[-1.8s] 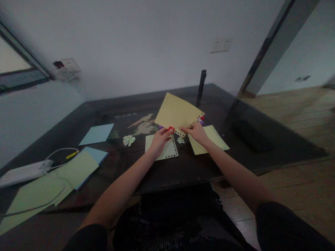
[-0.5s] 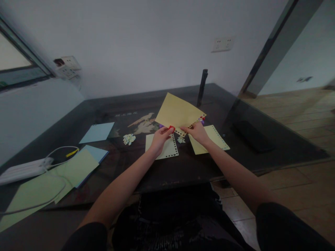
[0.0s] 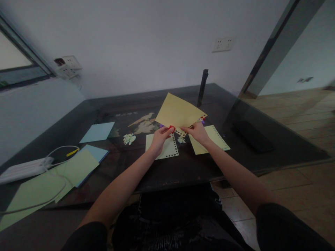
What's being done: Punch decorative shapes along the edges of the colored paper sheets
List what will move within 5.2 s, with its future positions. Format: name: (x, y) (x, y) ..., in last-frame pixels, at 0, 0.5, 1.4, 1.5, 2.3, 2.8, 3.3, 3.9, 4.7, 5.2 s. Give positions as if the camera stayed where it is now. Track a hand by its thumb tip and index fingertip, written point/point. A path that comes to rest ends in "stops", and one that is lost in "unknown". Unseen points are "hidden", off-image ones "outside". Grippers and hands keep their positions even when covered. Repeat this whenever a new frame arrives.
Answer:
yellow punched paper sheet: (180, 114) (179, 114) (179, 115) (180, 115) (187, 117) (187, 116) (189, 115) (195, 110) stops
red craft punch: (172, 128) (172, 128) (172, 128) (172, 129) (177, 132) (178, 132) (179, 131) (179, 133) (180, 137) (175, 131)
left hand: (174, 129)/(174, 129) (174, 129)/(174, 129) (173, 129)/(173, 129) (173, 128)/(174, 129) (179, 132)/(180, 132) (180, 132)/(180, 132) (181, 132)/(181, 131) (183, 138)/(182, 128) (181, 143)/(184, 129) (175, 128)/(177, 128)
right hand: (181, 128)/(180, 124) (181, 128)/(180, 124) (181, 128)/(180, 124) (181, 128)/(180, 124) (187, 132)/(187, 130) (187, 132)/(186, 129) (188, 130)/(189, 128) (193, 125)/(193, 124) stops

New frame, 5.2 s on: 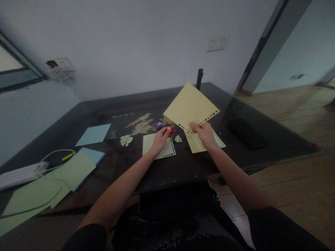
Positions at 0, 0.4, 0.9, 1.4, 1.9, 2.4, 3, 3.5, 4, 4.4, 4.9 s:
yellow punched paper sheet: (191, 109) (190, 109) (197, 105) (209, 101) (226, 103) (227, 104) (210, 112) (197, 121) (193, 116) (194, 116) (200, 121)
red craft punch: (172, 131) (166, 131) (169, 131) (170, 130) (179, 124) (181, 121) stops
left hand: (171, 128)/(173, 128) (163, 124)/(170, 130) (166, 126)/(171, 130) (166, 126)/(172, 126) (181, 127)/(179, 124) (182, 126)/(181, 123) (179, 119)/(181, 119) (179, 125)/(179, 125) (177, 123)/(176, 122) (177, 123)/(176, 122) (183, 127)/(181, 126)
right hand: (189, 123)/(189, 123) (190, 123)/(189, 123) (194, 120)/(193, 120) (200, 116)/(199, 115) (215, 120)/(214, 119) (216, 121)/(215, 120) (208, 126)/(207, 125) (201, 133)/(200, 129) (202, 132)/(204, 127) (203, 132)/(205, 130) (212, 124)/(212, 124)

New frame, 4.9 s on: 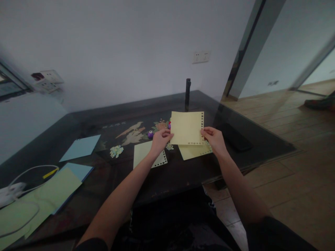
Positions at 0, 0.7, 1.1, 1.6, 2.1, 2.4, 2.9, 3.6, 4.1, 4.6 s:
yellow punched paper sheet: (187, 128) (193, 143) stops
left hand: (173, 135)/(171, 133) (183, 150)/(182, 148) (184, 153)/(183, 150) (184, 152)/(183, 149) (186, 153)/(184, 150) (179, 143)/(178, 143) (141, 145)/(140, 143) (142, 151)/(141, 145) (142, 151)/(141, 144) (136, 144)/(135, 141)
right hand: (200, 131)/(200, 131) (205, 139)/(204, 135) (206, 141)/(204, 137) (206, 142)/(204, 138) (206, 142)/(204, 139) (206, 138)/(204, 136) (159, 141)/(158, 138) (158, 145)/(157, 140) (158, 146)/(157, 141) (156, 139)/(156, 133)

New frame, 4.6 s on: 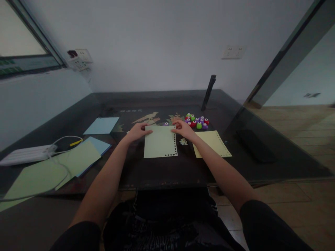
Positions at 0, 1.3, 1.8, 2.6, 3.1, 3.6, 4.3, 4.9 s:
light green punched paper sheet: (161, 141) (150, 112) (150, 112) (167, 117) (169, 117) (171, 118) stops
purple craft punch: (166, 124) (166, 124) (165, 126) (183, 135) (184, 134) stops
left hand: (152, 132)/(152, 129) (152, 125)/(154, 127) (153, 124)/(155, 125) (170, 133)/(171, 134) (172, 135)/(173, 135) (173, 136)/(173, 136) (174, 137)/(175, 140) (174, 138)/(175, 140)
right hand: (171, 131)/(172, 125) (172, 125)/(173, 128) (161, 126)/(169, 121) (181, 139)/(182, 131) (185, 135)/(185, 132) stops

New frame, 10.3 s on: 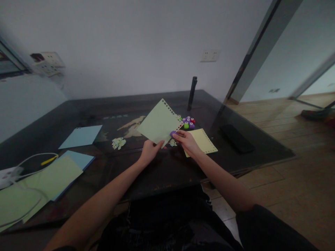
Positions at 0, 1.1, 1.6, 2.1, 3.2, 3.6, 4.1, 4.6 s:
light green punched paper sheet: (160, 123) (154, 120) (155, 120) (156, 120) (151, 121) stops
purple craft punch: (173, 134) (176, 136) (180, 134) (174, 137) (190, 119) (192, 113) (188, 120) (188, 117)
left hand: (164, 141)/(165, 144) (160, 137)/(162, 139) (160, 138)/(162, 140) (161, 138)/(162, 140) (158, 136)/(159, 138) stops
right hand: (172, 135)/(173, 134) (177, 129)/(175, 137) (181, 127)/(175, 138) (177, 130)/(169, 139) (189, 117)/(189, 118) (189, 113)/(191, 112) (180, 128)/(180, 126) (180, 128)/(178, 125)

